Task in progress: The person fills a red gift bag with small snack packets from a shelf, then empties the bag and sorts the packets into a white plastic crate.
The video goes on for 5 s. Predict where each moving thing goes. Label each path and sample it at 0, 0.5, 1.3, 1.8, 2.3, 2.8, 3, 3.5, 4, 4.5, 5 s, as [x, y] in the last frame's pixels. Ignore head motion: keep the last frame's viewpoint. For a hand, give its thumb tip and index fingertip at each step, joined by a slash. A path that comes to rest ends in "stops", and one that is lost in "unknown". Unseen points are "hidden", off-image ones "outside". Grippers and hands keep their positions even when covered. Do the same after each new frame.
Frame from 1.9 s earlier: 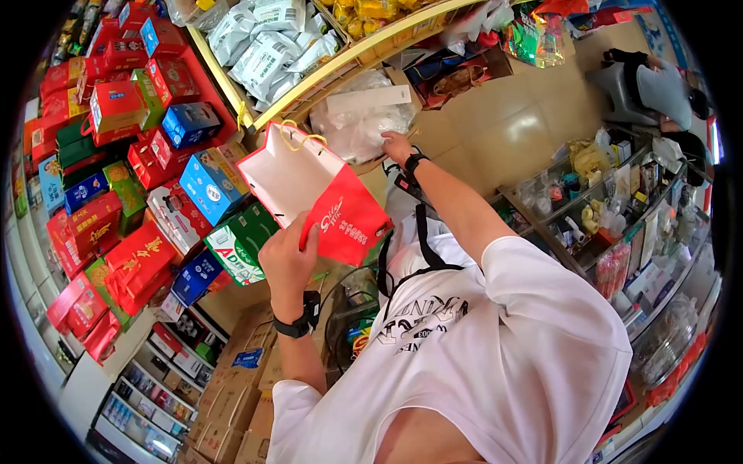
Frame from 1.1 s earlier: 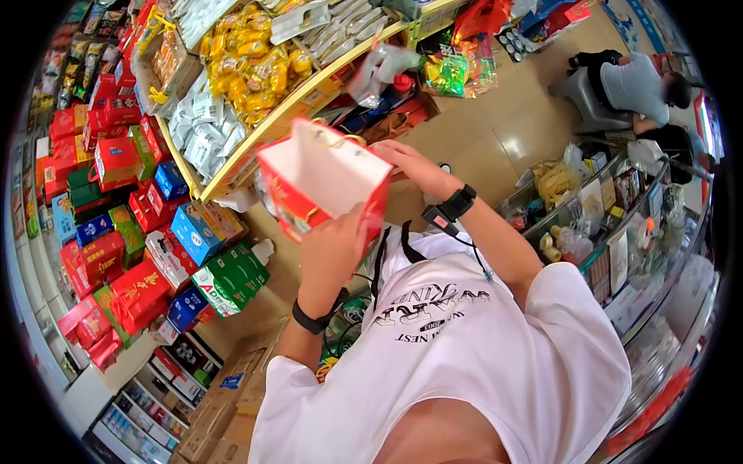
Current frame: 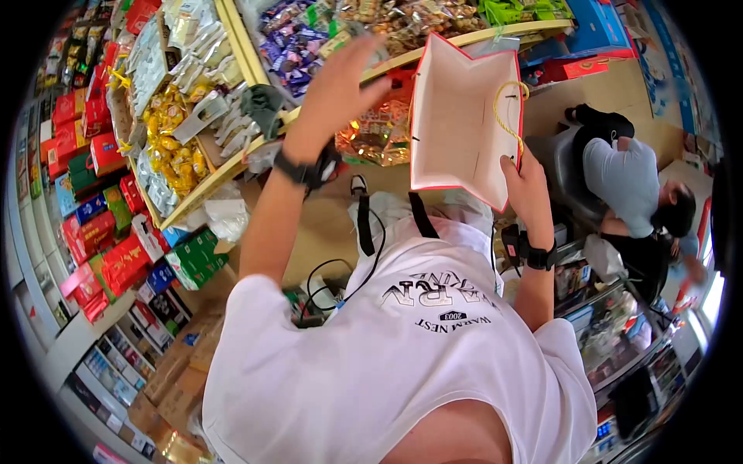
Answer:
red gift bag: [467, 122] [518, 93] [495, 97] [486, 100] [482, 100] [484, 101] [482, 100] [481, 106] [483, 99] [435, 112] [388, 177]
clear nut snack packet: hidden [429, 12] [513, 105] [493, 104] [499, 103] [507, 102] [507, 102] hidden hidden hidden hidden
clear nut snack packet: hidden hidden hidden outside [470, 68] [490, 74] [488, 74] hidden hidden hidden hidden
left hand: [387, 76]/[383, 38] [432, 20]/outside outside outside [459, 34]/[456, 22] outside outside [437, 40]/[420, 29] outside [388, 137]/[364, 107] [372, 223]/[370, 210]
right hand: [506, 152]/[509, 137] [567, 106]/[561, 87] [544, 101]/[537, 83] [528, 100]/[523, 79] [528, 103]/[523, 86] [534, 110]/[530, 92] [532, 107]/[528, 94] [534, 113]/[528, 97] [535, 111]/[531, 97] [485, 118]/[482, 100] [426, 176]/[404, 153]

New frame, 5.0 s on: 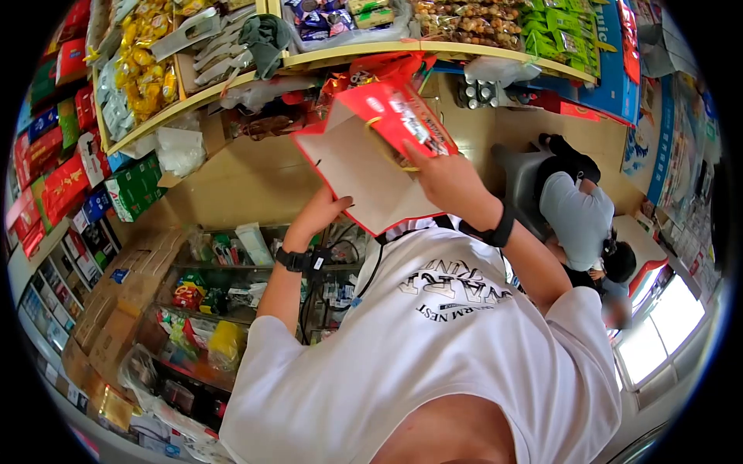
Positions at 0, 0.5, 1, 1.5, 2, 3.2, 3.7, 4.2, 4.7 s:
red gift bag: [377, 153] [381, 108] [418, 95] [463, 61] stops
left hand: [351, 196]/[348, 181] [387, 133]/[390, 143] [436, 138]/[421, 136] outside outside outside outside outside outside
right hand: [425, 169]/[411, 140] [427, 80]/[415, 65] [454, 78]/[447, 62] outside/[511, 3] outside outside outside outside outside

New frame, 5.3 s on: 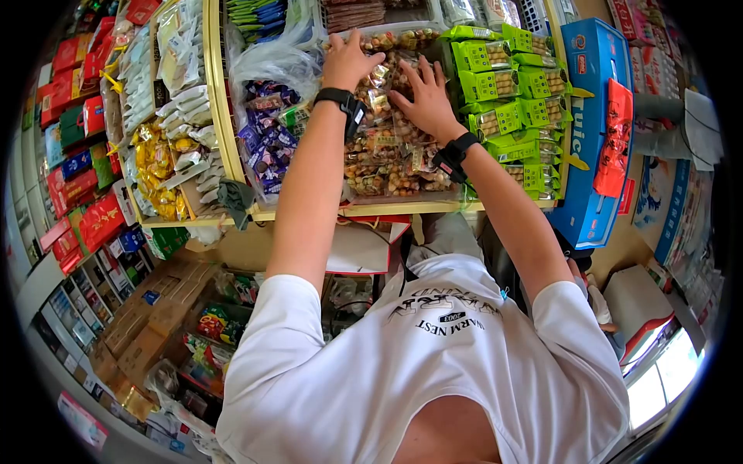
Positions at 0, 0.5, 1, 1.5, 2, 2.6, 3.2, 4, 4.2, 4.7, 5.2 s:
red gift bag: [365, 244] [365, 244] [365, 244] [356, 251] [348, 252] [362, 239] stops
bunch of clear nut snack packets: hidden [360, 43] [304, 60] [314, 254] [357, 248] hidden hidden hidden hidden hidden hidden
bunch of clear nut snack packets: hidden hidden hidden hidden hidden [378, 147] [400, 129] [301, 250] [313, 263] [337, 265] hidden
left hand: [383, 54]/[355, 30] [372, 48]/[359, 33] [316, 55]/[303, 48] [299, 252]/[292, 235] [349, 247]/[349, 234] [351, 195]/[342, 168] [393, 132]/[386, 103] [315, 255]/[293, 234] [329, 269]/[311, 257] [314, 255]/[315, 252] [394, 128]/[399, 88]
right hand: [390, 91]/[403, 58] [396, 91]/[402, 62] [410, 110]/[417, 89] [370, 241]/[366, 233] [375, 245]/[358, 237] [423, 146]/[442, 121] [411, 119]/[432, 103] [310, 260]/[306, 229] [323, 277]/[313, 255] [370, 220]/[366, 209] [417, 129]/[413, 105]

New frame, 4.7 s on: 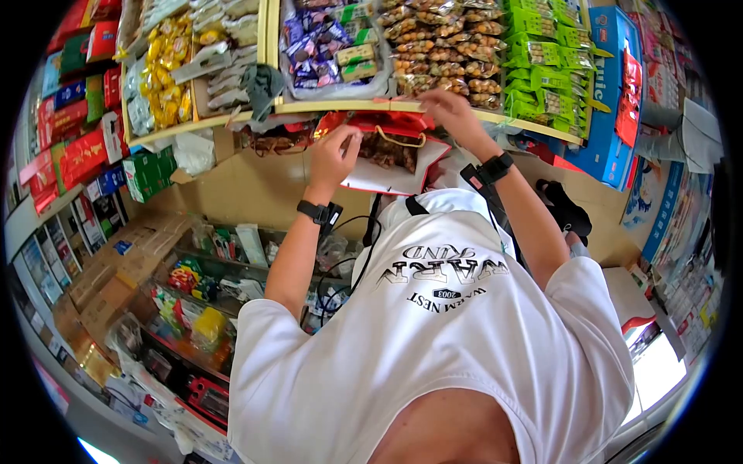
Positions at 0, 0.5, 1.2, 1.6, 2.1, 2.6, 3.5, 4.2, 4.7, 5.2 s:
bunch of clear nut snack packets: hidden [460, 30] [466, 19] [438, 44] [376, 166] [393, 154] hidden hidden hidden hidden
bunch of clear nut snack packets: hidden hidden hidden hidden hidden hidden [463, 74] [476, 62] [376, 163] [390, 158]
left hand: [361, 132]/[360, 132] [449, 42]/[460, 9] [445, 26]/outside [385, 52]/[376, 7] [349, 171]/[339, 147] [376, 125]/[374, 111] [441, 81]/[460, 57] [444, 72]/[442, 29] [350, 167]/[345, 155] [354, 149]/[350, 138]
right hand: [427, 106]/[421, 98] [477, 39]/[479, 16] [480, 41]/[480, 16] [482, 54]/[487, 32] [399, 148]/[392, 139] [444, 109]/[442, 101] [485, 92]/[471, 51] [499, 77]/[526, 46] [397, 149]/[392, 156] [424, 132]/[419, 134]

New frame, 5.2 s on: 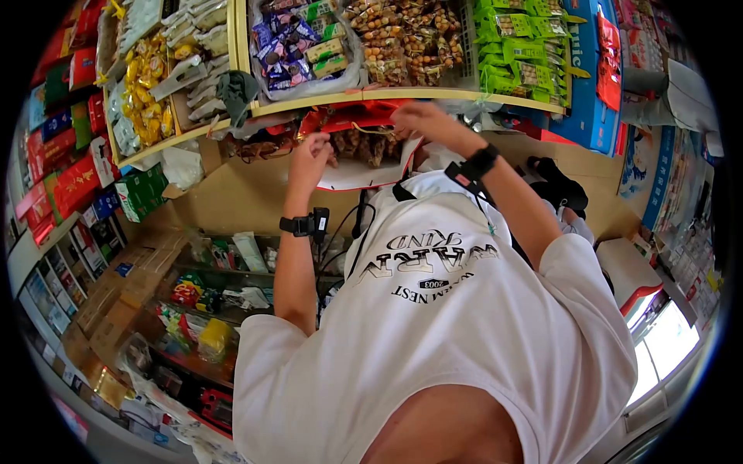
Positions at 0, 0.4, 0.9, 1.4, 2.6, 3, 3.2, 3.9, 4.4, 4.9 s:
bunch of clear nut snack packets: hidden [395, 57] [399, 43] [386, 16] [351, 138] [353, 139] hidden hidden hidden hidden
bunch of clear nut snack packets: hidden hidden hidden hidden hidden hidden hidden outside outside [351, 59]
left hand: [331, 142]/[327, 132] [374, 62]/[386, 25] [387, 70]/[408, 36] [389, 64]/[409, 26] [342, 167]/[346, 155] [352, 166]/[355, 153] [352, 159]/[355, 148] [349, 141]/[351, 134] [337, 153]/[340, 147] [317, 158]/[320, 150]
right hand: [396, 116]/[393, 119] [406, 31]/[414, 34] [401, 19]/[410, 24] [400, 13]/[402, 11] [394, 31]/[389, 30] [363, 70]/[370, 72] [363, 70]/[369, 74] [369, 20]/outside [368, 9]/outside [348, 90]/[352, 45]

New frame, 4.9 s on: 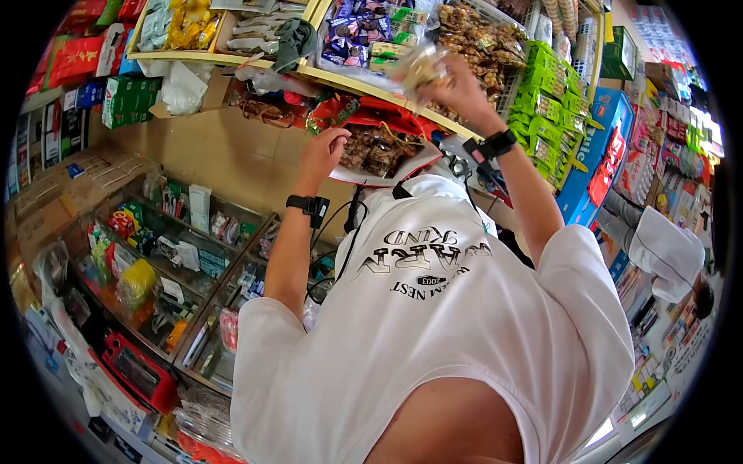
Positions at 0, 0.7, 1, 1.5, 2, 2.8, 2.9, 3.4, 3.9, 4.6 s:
bunch of clear nut snack packets: [423, 70] [377, 146] hidden hidden hidden hidden hidden hidden hidden hidden
bunch of clear nut snack packets: hidden hidden [455, 19] [373, 147] [382, 148] hidden hidden hidden hidden hidden
bunch of clear nut snack packets: hidden hidden hidden hidden [500, 42] [488, 72] [449, 95] [374, 161] hidden hidden
left hand: [342, 138]/[347, 132] [345, 159]/[346, 144] [350, 159]/[351, 145] [341, 126]/[350, 125] [358, 140]/[359, 134] [372, 126]/[373, 120] [364, 127]/[365, 120] [332, 146]/[331, 130] [329, 138]/[318, 145] [336, 133]/[324, 140]
right hand: [418, 92]/[434, 59] [454, 26]/[456, 10] [453, 24]/[456, 8] [409, 106]/[410, 96] [499, 59]/[497, 27] [483, 57]/[488, 47] [442, 90]/[442, 75] [421, 144]/[429, 140] [423, 168]/[428, 173] [419, 158]/[426, 164]

